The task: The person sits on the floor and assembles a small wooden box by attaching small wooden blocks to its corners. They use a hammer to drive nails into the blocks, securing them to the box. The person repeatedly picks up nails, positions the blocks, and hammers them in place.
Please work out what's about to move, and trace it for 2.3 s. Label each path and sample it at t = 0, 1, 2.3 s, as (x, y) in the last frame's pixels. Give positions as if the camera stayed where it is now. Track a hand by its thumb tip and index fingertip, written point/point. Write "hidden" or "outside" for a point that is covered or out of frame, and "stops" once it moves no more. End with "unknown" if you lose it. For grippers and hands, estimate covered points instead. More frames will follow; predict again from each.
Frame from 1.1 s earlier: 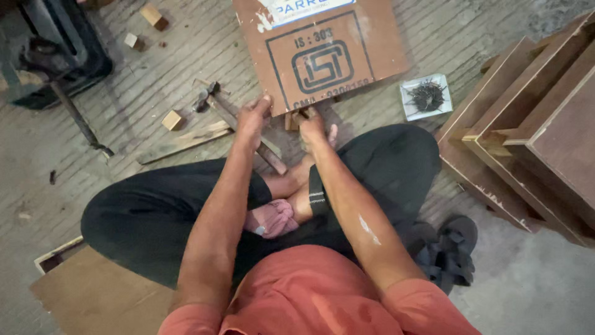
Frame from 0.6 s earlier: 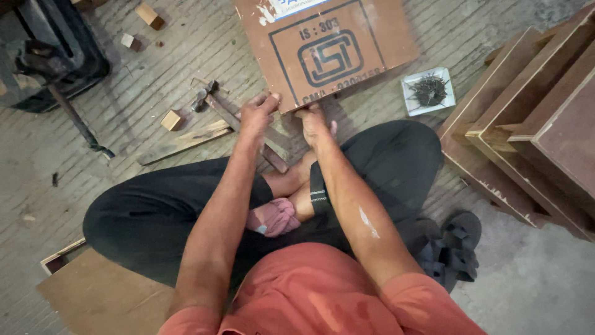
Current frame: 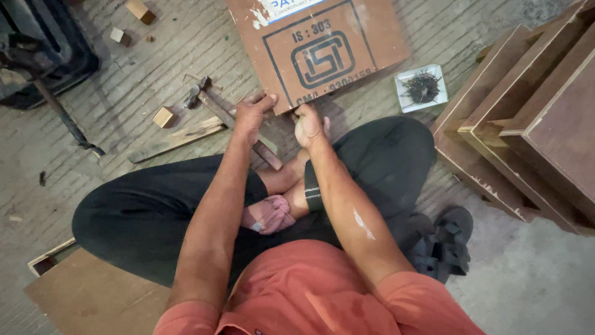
right hand: (295, 102)/(289, 88) (291, 94)/(296, 85) (297, 90)/(305, 78)

